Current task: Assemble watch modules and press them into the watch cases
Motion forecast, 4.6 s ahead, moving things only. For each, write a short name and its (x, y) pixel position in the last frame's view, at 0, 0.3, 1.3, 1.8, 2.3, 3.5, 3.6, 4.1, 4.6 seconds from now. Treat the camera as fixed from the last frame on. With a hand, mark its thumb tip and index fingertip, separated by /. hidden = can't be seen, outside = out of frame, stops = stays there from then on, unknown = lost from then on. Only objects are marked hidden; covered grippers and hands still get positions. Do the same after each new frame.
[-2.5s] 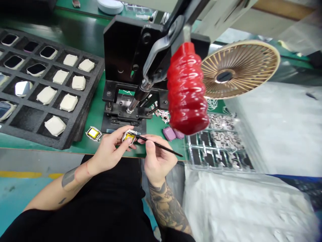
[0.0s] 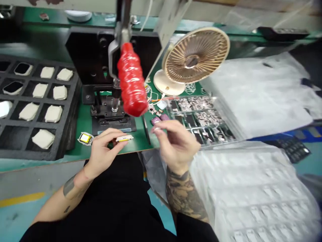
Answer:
watch module with yellow battery: (124, 138) (124, 141) hidden hidden (126, 138) (125, 139) (126, 140) (124, 135) (106, 141)
cream watch back cover: hidden hidden hidden hidden (273, 167) (125, 137) (126, 138) (124, 135) (106, 141)
right hand: (157, 127)/(156, 124) (129, 137)/(127, 136) (242, 146)/(252, 133) (273, 164)/(273, 158) (257, 166)/(276, 160) (131, 141)/(127, 137) (131, 140)/(127, 137) unknown

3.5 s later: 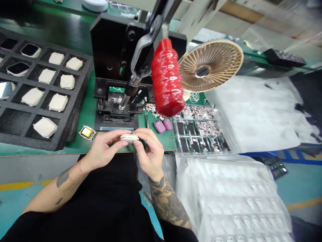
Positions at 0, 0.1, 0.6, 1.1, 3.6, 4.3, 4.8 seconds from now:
black tweezers: (147, 120) (147, 120) (147, 120) (147, 120) hidden (147, 145) (147, 133)
watch module with yellow battery: (129, 138) (130, 139) (128, 134) (110, 138) hidden hidden hidden
watch module with yellow battery: hidden hidden outside outside (68, 142) (120, 132) (120, 133)
cream watch back cover: (129, 136) (130, 137) (128, 134) (110, 138) hidden hidden hidden
left hand: (128, 141)/(132, 133) (128, 142)/(132, 134) (129, 138)/(130, 125) (112, 144)/(110, 131) (72, 147)/(69, 132) (124, 135)/(124, 124) (124, 136)/(125, 127)

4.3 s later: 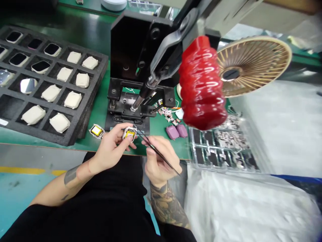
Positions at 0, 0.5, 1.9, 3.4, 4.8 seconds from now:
black tweezers: (158, 152) (159, 139) (211, 149) (155, 127) (155, 127)
watch module with yellow battery: (129, 134) (130, 135) (134, 137) (135, 140) (130, 143)
left hand: (133, 137)/(134, 126) (133, 139)/(135, 129) (132, 136)/(131, 127) (135, 142)/(132, 137) (136, 145)/(133, 146)
right hand: (146, 147)/(148, 139) (150, 136)/(147, 134) (214, 146)/(218, 135) (207, 120)/(201, 115) (134, 149)/(129, 139)

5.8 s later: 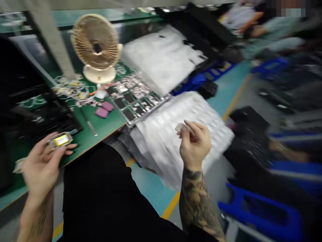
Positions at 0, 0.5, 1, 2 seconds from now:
watch module with yellow battery: (60, 141) (62, 142) (61, 143) (52, 155)
cream watch back cover: (181, 128) (63, 141) (60, 142) (52, 155)
left hand: (70, 145)/(58, 133) (66, 146)/(64, 133) (63, 146)/(61, 137) (58, 157)/(49, 148)
right hand: (183, 128)/(183, 121) (67, 144)/(54, 139) (67, 141)/(60, 137) unknown

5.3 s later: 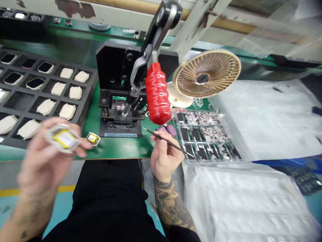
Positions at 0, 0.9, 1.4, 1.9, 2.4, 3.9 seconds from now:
black tweezers: (169, 143) (153, 141) (151, 142) (166, 146) (207, 146) (153, 140)
watch module with yellow battery: hidden (128, 141) (128, 142) (120, 136) (130, 143) (135, 146)
right hand: (160, 139)/(158, 135) (143, 142)/(141, 140) (145, 143)/(141, 143) (171, 147)/(167, 150) (194, 146)/(191, 138) (162, 139)/(161, 133)

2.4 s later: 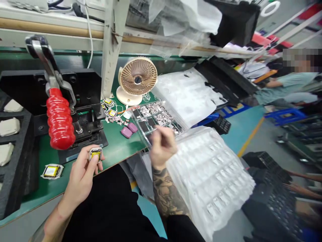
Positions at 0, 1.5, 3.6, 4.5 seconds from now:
black tweezers: (154, 132) (118, 142) stops
cream watch back cover: hidden hidden (204, 190) (96, 149)
left hand: (97, 155)/(99, 148) (102, 157)/(105, 160) (101, 160)/(92, 141) (99, 157)/(96, 140)
right hand: (146, 135)/(142, 129) (119, 140)/(117, 135) (201, 193)/(205, 186) (100, 153)/(91, 147)

